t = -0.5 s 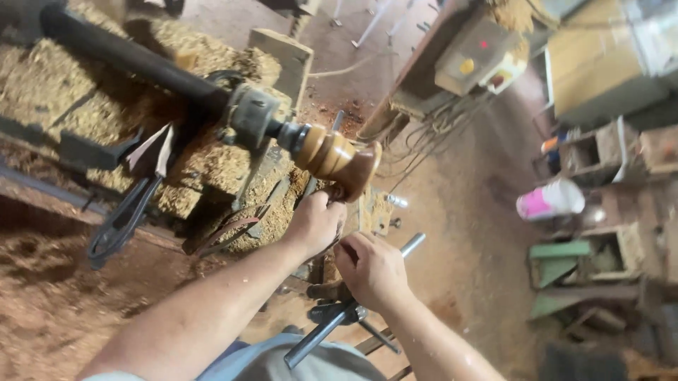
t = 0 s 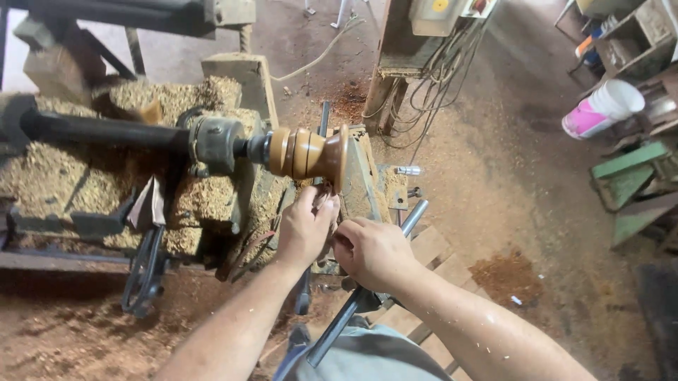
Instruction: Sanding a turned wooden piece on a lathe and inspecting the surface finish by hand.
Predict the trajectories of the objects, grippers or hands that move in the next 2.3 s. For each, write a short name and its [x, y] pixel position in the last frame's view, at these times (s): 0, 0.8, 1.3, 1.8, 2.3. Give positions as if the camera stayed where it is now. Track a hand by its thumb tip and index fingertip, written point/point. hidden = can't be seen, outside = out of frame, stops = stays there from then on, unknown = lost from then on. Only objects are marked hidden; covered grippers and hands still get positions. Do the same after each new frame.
brown folded sandpaper: [329, 210] [332, 214] [315, 215] [294, 206] [288, 214]
left hand: [335, 204]/[327, 199] [348, 201]/[338, 201] [312, 193]/[297, 195] [282, 194]/[271, 186] [269, 188]/[258, 187]
right hand: [340, 247]/[346, 246] [341, 248]/[347, 247] [333, 256]/[328, 232] [324, 252]/[320, 226] [320, 248]/[318, 225]

